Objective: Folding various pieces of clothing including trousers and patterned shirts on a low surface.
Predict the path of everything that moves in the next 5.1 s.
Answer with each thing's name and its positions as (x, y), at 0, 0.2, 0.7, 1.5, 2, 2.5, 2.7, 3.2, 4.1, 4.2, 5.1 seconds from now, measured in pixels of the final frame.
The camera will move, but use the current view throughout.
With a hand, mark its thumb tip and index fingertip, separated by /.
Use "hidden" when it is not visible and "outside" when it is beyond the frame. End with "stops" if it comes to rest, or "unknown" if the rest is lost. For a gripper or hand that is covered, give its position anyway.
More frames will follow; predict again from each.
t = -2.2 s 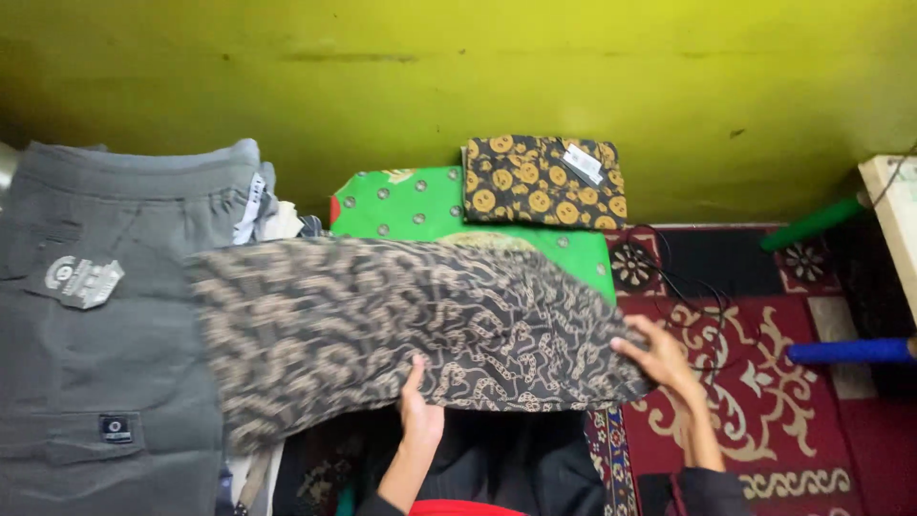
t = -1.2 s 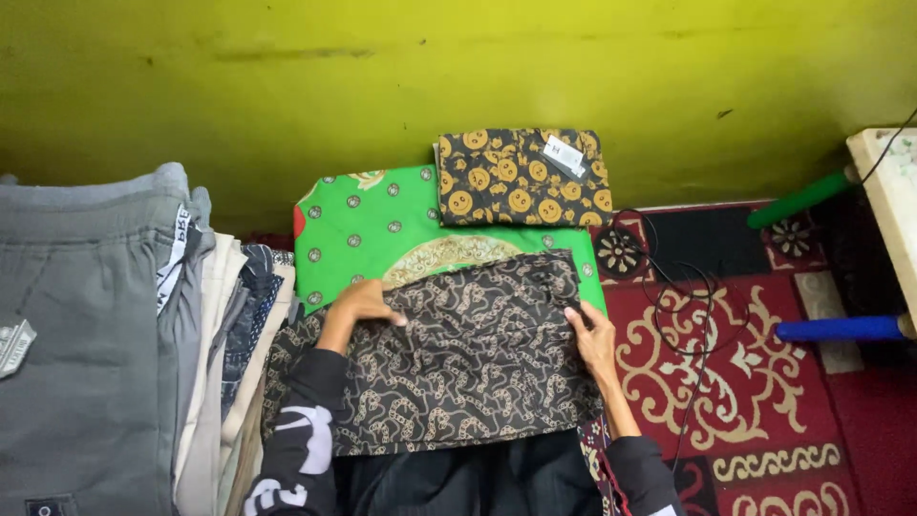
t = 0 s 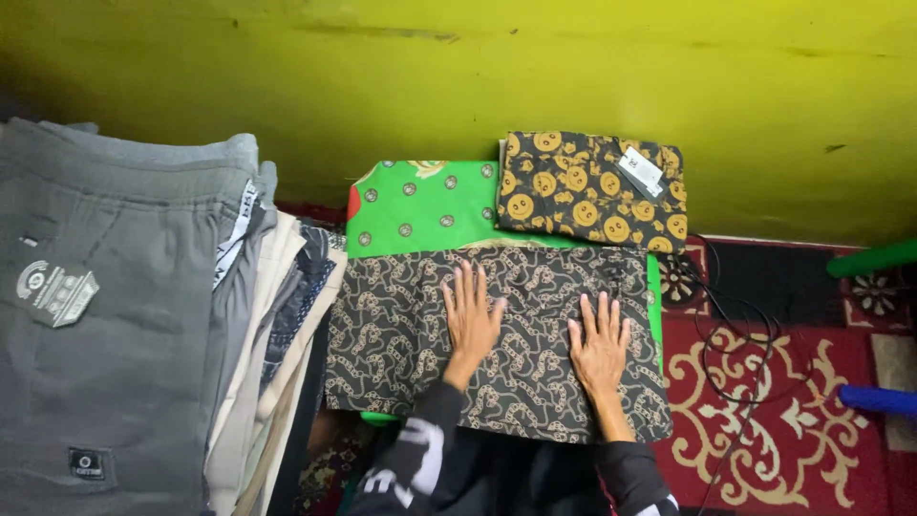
left hand: (502, 296)/(479, 267) (483, 319)/(454, 290) (455, 371)/(455, 353) (405, 359)/(372, 364) (483, 378)/(501, 383) (421, 314)/(423, 284) (414, 297)/(411, 259) (394, 304)/(393, 297) (481, 301)/(481, 278) (477, 289)/(477, 261) (479, 285)/(480, 259)
right hand: (570, 324)/(584, 297) (571, 321)/(583, 297) (508, 323)/(542, 297) (477, 342)/(491, 312) (630, 338)/(648, 323) (600, 344)/(613, 325) (596, 340)/(602, 321) stops

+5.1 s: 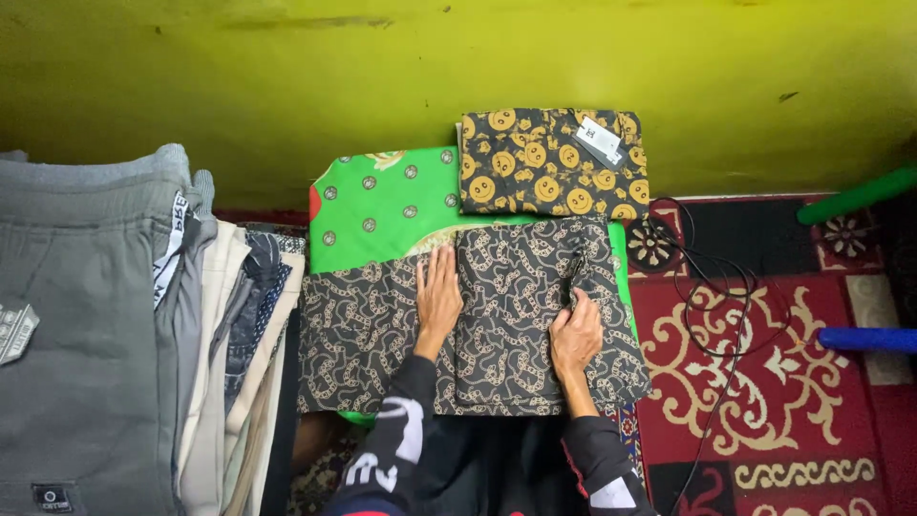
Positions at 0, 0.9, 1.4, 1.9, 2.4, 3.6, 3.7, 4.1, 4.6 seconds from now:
black shorts with beige chain pattern: (480, 324) (478, 324) (482, 323) (481, 325) (477, 323) (462, 319) stops
left hand: (452, 274)/(450, 248) (457, 292)/(460, 268) (473, 294)/(456, 258) (455, 354)/(455, 315) (456, 397)/(457, 361) (449, 414)/(451, 391) (449, 414)/(451, 389) (565, 416)/(563, 382) (467, 407)/(459, 390)
right hand: (570, 310)/(575, 289) (606, 338)/(627, 324) (616, 354)/(642, 344) (606, 352)/(628, 337) (597, 337)/(605, 310) (556, 386)/(538, 357) (542, 370)/(543, 363) (530, 357)/(539, 349) (535, 374)/(527, 356)

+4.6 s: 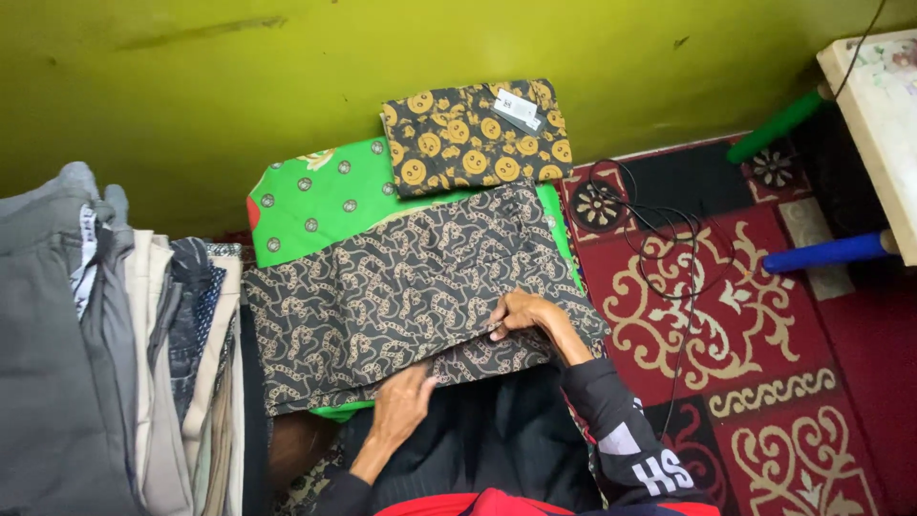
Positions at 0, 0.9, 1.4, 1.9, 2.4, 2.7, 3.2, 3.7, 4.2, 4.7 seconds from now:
black shorts with beige chain pattern: (424, 295) (433, 303) (430, 305) (424, 307) (426, 298) (425, 297) (424, 310) (426, 306) (439, 313) (437, 315)
left hand: (434, 381)/(425, 366) (451, 347)/(453, 342) (446, 277)/(441, 261) (491, 214)/(491, 207) (490, 233)/(500, 227) (493, 257)/(506, 253) (496, 270)/(507, 263) (501, 252)/(500, 237) (480, 230)/(479, 244) (474, 272)/(493, 243)
right hand: (498, 341)/(490, 326) (494, 302)/(495, 287) (494, 292)/(499, 268) (499, 291)/(504, 268) (500, 292)/(504, 268) (500, 293)/(503, 271) (523, 286)/(522, 278) (518, 268)/(527, 244) (517, 269)/(526, 243) (530, 255)/(541, 229)

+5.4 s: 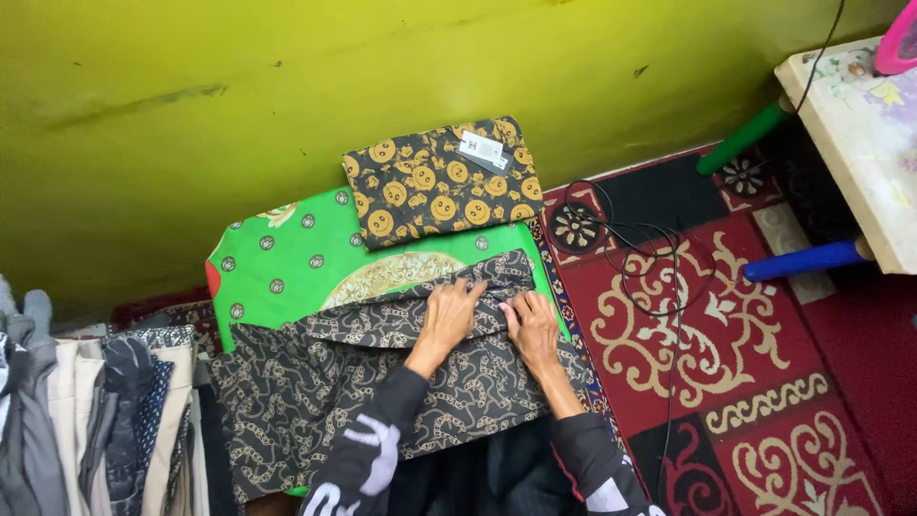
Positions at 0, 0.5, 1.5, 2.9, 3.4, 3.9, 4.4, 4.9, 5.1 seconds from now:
left hand: (470, 298)/(482, 284) (479, 308)/(477, 285) (479, 307)/(477, 301) (328, 376)/(315, 353) (280, 325)/(269, 327) (412, 360)/(405, 314) (459, 404)/(436, 332) (409, 426)/(386, 396) (318, 455)/(289, 464)
right hand: (504, 305)/(512, 310) (508, 292)/(517, 287) (497, 289)/(493, 290) (515, 298)/(501, 290) (489, 238)/(507, 227) (483, 251)/(498, 247) (491, 238)/(509, 222) (455, 350)/(461, 314) (426, 444)/(418, 402)

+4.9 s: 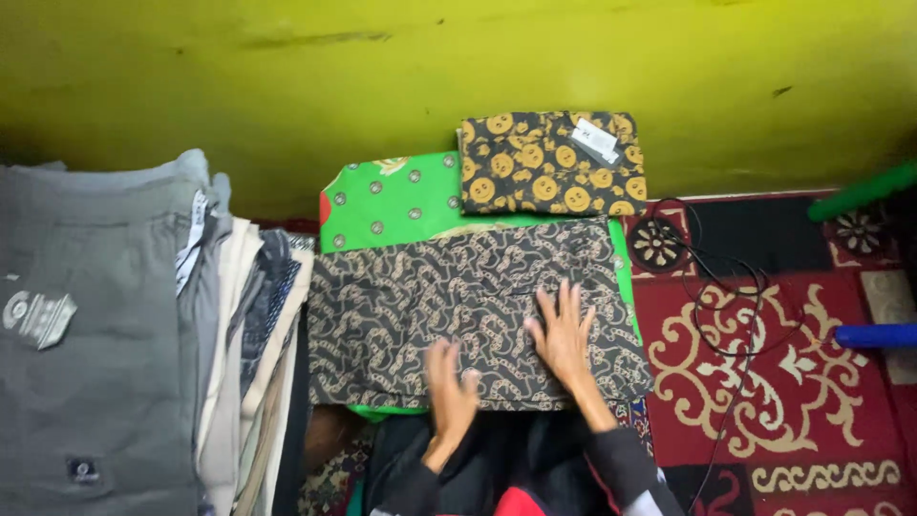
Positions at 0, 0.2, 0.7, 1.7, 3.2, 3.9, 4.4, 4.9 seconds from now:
left hand: (473, 377)/(459, 343) (384, 382)/(357, 383) (359, 380)/(340, 353) (369, 385)/(348, 360) (387, 278)/(377, 268) (423, 366)/(395, 338) (395, 384)/(357, 378) (360, 385)/(327, 405)
right hand: (527, 321)/(540, 289) (484, 399)/(485, 358) (464, 397)/(470, 379) (487, 398)/(479, 389) (473, 349)/(471, 319) (403, 307)/(396, 279) (412, 359)/(403, 332) (413, 361)/(403, 335)

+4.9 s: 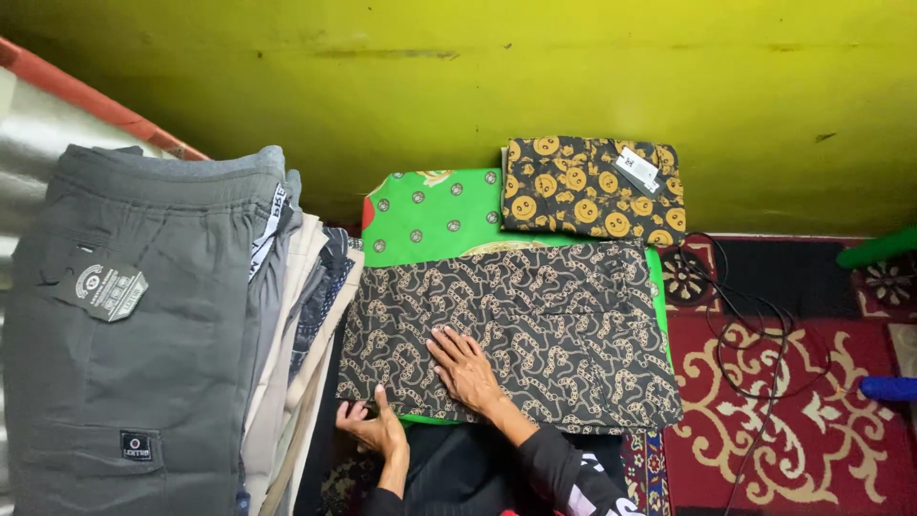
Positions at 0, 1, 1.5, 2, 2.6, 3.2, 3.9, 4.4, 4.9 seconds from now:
black shorts with beige chain pattern: (509, 335) (510, 337) (538, 331) (550, 332) (558, 340) (554, 336) (571, 332) (605, 334) (601, 340)
left hand: (381, 387)/(346, 404) (384, 382)/(369, 386) (444, 380)/(442, 381) (481, 332)/(464, 303) (478, 288)/(452, 260) (474, 358)/(449, 331) (491, 328)/(481, 309) (608, 360)/(597, 320) (572, 263)/(568, 242)
right hand: (438, 367)/(429, 340) (428, 296)/(424, 278) (455, 386)/(440, 381) (514, 348)/(530, 320) (526, 353)/(533, 330) (517, 312)/(528, 284) (473, 385)/(517, 325) (641, 356)/(647, 334) (645, 344)/(648, 346)

